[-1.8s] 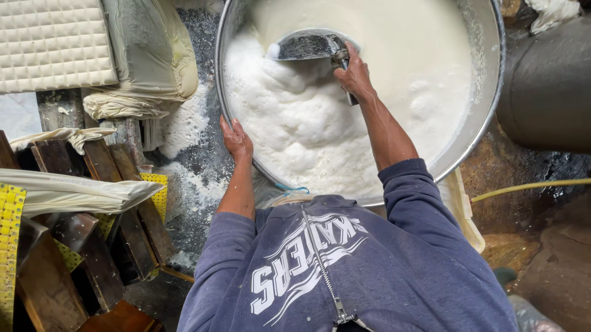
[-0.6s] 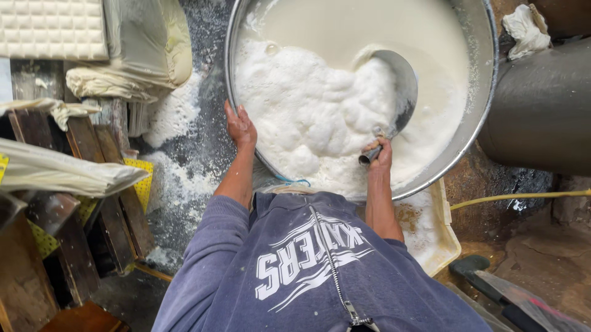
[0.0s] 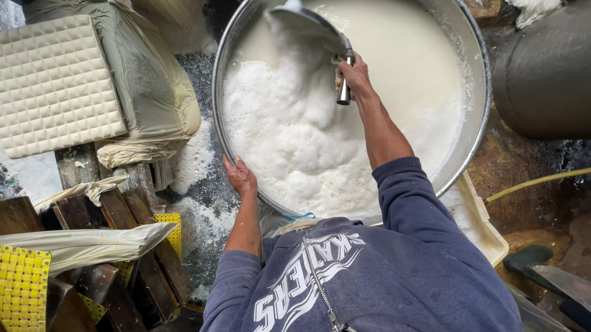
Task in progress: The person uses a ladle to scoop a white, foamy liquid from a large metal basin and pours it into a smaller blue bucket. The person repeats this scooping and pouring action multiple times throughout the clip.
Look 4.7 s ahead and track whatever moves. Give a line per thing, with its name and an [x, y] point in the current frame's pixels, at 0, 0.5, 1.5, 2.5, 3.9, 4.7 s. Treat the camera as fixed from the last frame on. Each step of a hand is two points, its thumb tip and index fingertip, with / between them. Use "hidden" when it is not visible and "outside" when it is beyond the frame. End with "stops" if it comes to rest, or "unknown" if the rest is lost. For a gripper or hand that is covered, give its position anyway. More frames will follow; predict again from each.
wide metal ladle: [314, 30] [341, 89] [409, 168] [337, 84] [387, 181] [392, 279]
left hand: [236, 157]/[224, 152] [235, 158]/[224, 153] [245, 166]/[239, 171] [247, 152]/[241, 156] [271, 150]/[265, 161] [282, 189]/[278, 186]
right hand: [340, 68]/[344, 53] [360, 111]/[370, 83] [394, 200]/[402, 195] [353, 110]/[366, 82] [386, 203]/[403, 192] outside/[383, 319]

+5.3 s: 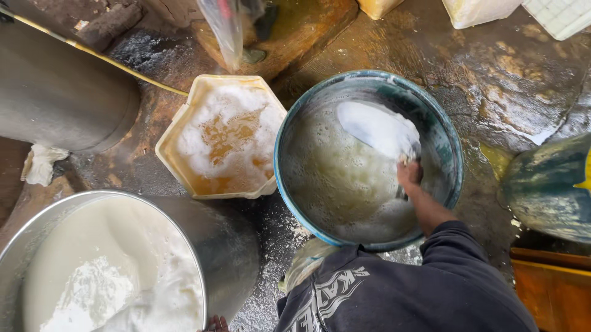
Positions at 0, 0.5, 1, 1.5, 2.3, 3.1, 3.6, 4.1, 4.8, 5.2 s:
wide metal ladle: [380, 132] [355, 141] [346, 155] [248, 177] [110, 237] [336, 102] [331, 137] [320, 139] [160, 190] [110, 218]
left hand: [192, 317]/[205, 305] [187, 296]/[201, 284] outside outside outside [115, 329]/outside [141, 290]/[151, 306] [130, 324]/[128, 328] outside/[132, 328] outside
right hand: [396, 155]/[407, 161] [350, 176]/[350, 180] [370, 198]/[379, 205] [289, 211]/[292, 218] [151, 243]/[157, 248] [333, 144]/[335, 148] [318, 173]/[319, 178] [334, 180]/[335, 188] [205, 213]/[211, 220] [151, 231]/[153, 230]

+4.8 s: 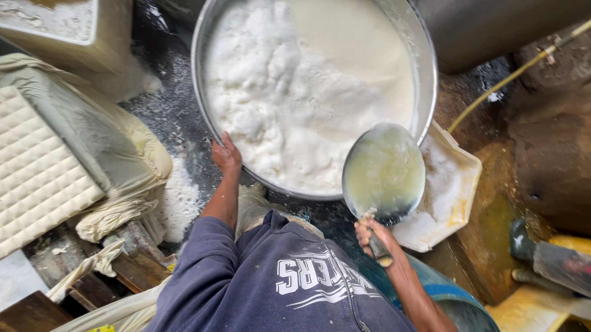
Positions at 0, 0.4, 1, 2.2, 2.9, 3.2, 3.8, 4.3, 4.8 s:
wide metal ladle: [383, 175] [339, 117] [504, 253] [458, 310] [340, 137] [322, 109] outside outside [259, 47]
left hand: [225, 134]/[224, 141] [217, 130]/[215, 137] [208, 106]/[210, 120] [231, 143]/[203, 151] [256, 154]/[254, 165] [259, 155]/[250, 166] [230, 147]/[236, 156] [231, 153]/[235, 162] [232, 151]/[235, 161]
right hand: [364, 219]/[356, 225] [327, 155]/[328, 157] [447, 242]/[444, 240] outside [332, 183]/[330, 190] [325, 152]/[325, 156] [352, 31]/[353, 27] [286, 23]/[291, 19] [287, 60]/[283, 29]

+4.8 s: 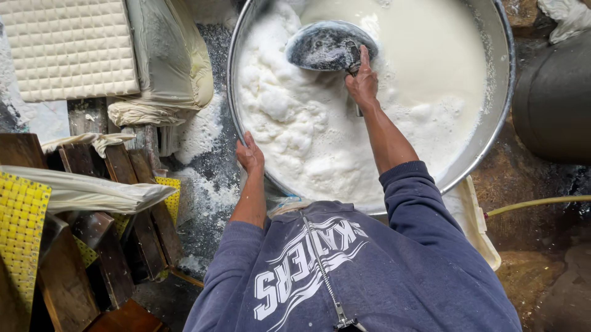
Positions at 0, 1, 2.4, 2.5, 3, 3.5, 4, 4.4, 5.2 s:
wide metal ladle: [331, 49] [423, 113] [356, 91] [375, 101] [429, 118] [394, 23] [322, 28] [363, 73] [411, 96]
left hand: [247, 132]/[247, 141] [249, 127]/[252, 131] [256, 120]/[258, 128] [255, 118]/[252, 126] [260, 119]/[257, 125] [258, 124]/[256, 131] [258, 127]/[252, 136] [259, 122]/[252, 130] [261, 119]/[253, 123]
right hand: [351, 78]/[365, 45] [406, 155]/[408, 156] [379, 117]/[392, 88] [392, 133]/[410, 107] [413, 161]/[416, 167] [385, 70]/[387, 76] [346, 57]/[363, 31] [380, 101]/[395, 75] [402, 134]/[405, 140]

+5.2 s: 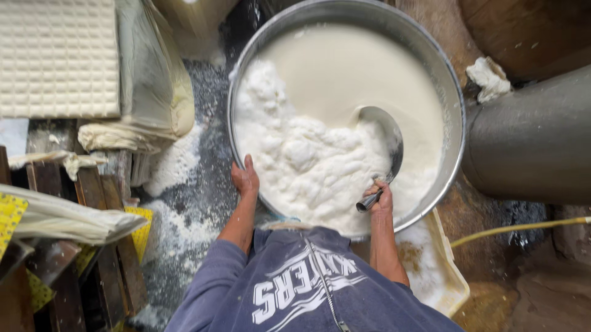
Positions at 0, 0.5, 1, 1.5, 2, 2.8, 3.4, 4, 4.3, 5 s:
wide metal ladle: [383, 146] [339, 71] [303, 94] [358, 144] [390, 184] [330, 82] [328, 135] [384, 189] [375, 176] [308, 86]
left hand: [249, 156]/[240, 160] [249, 155]/[231, 165] [247, 153]/[231, 162] [247, 161]/[236, 164] [248, 168]/[235, 172] [247, 173]/[227, 180] [242, 170]/[228, 175] [246, 170]/[234, 170] [244, 172]/[226, 177] [237, 176]/[224, 178]
right hand: [377, 178]/[379, 184] [346, 97]/[348, 96] [323, 113]/[330, 91] [371, 166]/[387, 146] [384, 219]/[385, 222] [334, 111]/[342, 101] [341, 160]/[355, 134] [385, 230]/[399, 217] [365, 214]/[365, 213] [326, 121]/[337, 101]

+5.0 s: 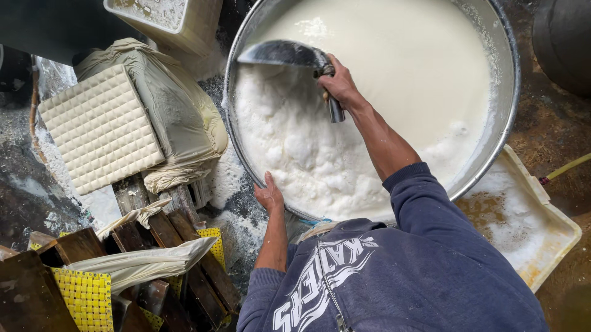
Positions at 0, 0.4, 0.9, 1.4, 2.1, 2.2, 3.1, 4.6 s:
wide metal ladle: [288, 55] [332, 101] [413, 115] [421, 155] [347, 172] [356, 184] outside [458, 297]
left hand: [268, 172]/[260, 178] [267, 176]/[262, 179] [270, 176]/[264, 177] [280, 178]/[270, 167] [286, 174]/[276, 160] [286, 175]/[275, 161] [284, 169]/[289, 178] [267, 114]/[262, 115]
right hand: [323, 82]/[328, 53] [357, 114]/[356, 80] [424, 137]/[447, 108] [422, 188]/[447, 174] [354, 210]/[377, 188] [363, 228]/[385, 203] outside [413, 326]/[398, 322]

